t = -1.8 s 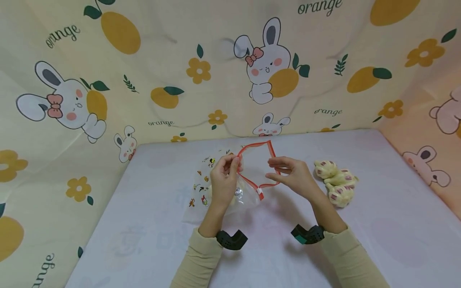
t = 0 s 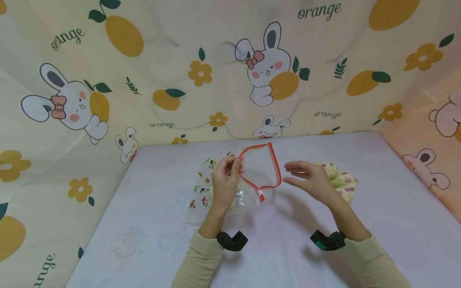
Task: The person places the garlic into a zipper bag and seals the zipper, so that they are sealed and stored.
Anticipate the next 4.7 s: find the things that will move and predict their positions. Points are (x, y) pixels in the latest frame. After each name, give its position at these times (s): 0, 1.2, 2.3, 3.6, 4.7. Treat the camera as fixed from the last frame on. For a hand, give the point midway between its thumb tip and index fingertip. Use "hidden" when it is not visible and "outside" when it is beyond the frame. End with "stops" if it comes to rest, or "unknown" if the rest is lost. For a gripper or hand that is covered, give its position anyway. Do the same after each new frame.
garlic bulb with purple marks: (345, 195) (345, 195) (345, 195) (345, 195) (328, 200)
right hand: (288, 172) (307, 176) (324, 183) (351, 187) (342, 195)

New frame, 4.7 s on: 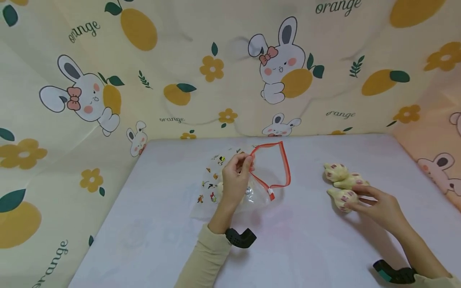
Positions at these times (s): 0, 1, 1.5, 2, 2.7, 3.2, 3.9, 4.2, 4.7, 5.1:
garlic bulb with purple marks: (345, 200) (333, 199) (333, 194) (327, 187) (321, 178) (315, 172) (307, 167) (302, 166) (297, 166) (293, 165)
right hand: (353, 196) (340, 197) (338, 192) (332, 185) (325, 176) (320, 171) (312, 165) (307, 164) (301, 164) (298, 164)

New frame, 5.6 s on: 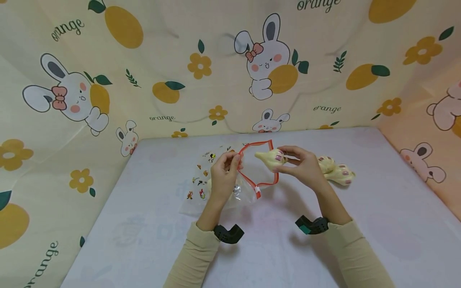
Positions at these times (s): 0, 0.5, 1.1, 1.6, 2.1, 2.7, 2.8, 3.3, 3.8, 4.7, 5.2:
garlic bulb with purple marks: (274, 159) (271, 162) (267, 167) (253, 175) stops
right hand: (280, 158) (276, 160) (273, 164) (278, 163) (286, 163) (305, 162) (308, 161) (320, 159) (334, 159) (347, 163) (347, 166)

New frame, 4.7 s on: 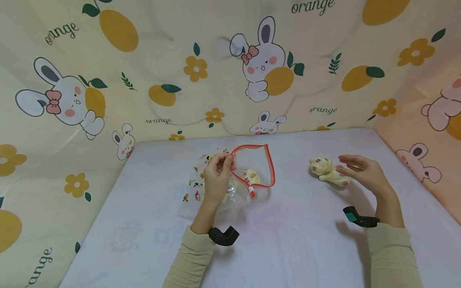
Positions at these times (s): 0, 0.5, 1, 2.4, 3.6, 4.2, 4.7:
garlic bulb with purple marks: (338, 177) (338, 177) (338, 177) (338, 175) (341, 172) (342, 170) (343, 168)

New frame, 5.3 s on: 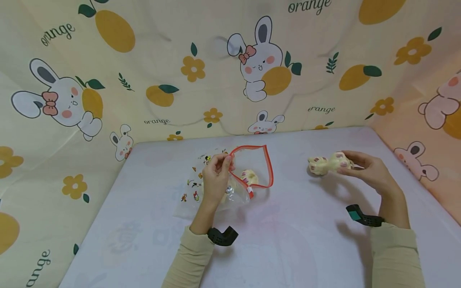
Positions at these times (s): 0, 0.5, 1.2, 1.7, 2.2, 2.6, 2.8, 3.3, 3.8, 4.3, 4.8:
garlic bulb with purple marks: (339, 162) (334, 159) (330, 157) (325, 157) (318, 157) (309, 156) (304, 156) (292, 159) (285, 160) (278, 161) (272, 163)
right hand: (344, 161) (340, 159) (335, 157) (331, 157) (324, 157) (314, 156) (308, 155) (297, 159) (290, 159) (283, 160) (278, 161)

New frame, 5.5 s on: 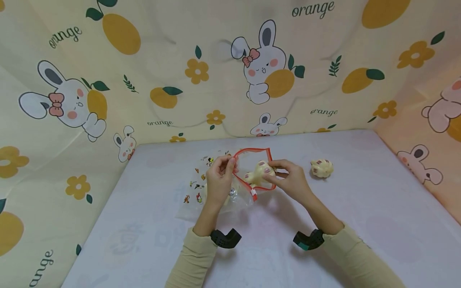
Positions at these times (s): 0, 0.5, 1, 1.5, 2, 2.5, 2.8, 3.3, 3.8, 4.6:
garlic bulb with purple marks: (264, 172) (260, 173) (247, 164) stops
right hand: (270, 170) (265, 172) (263, 172) (263, 176) (269, 171) (276, 167) (280, 164) (290, 161) (303, 155) (317, 152)

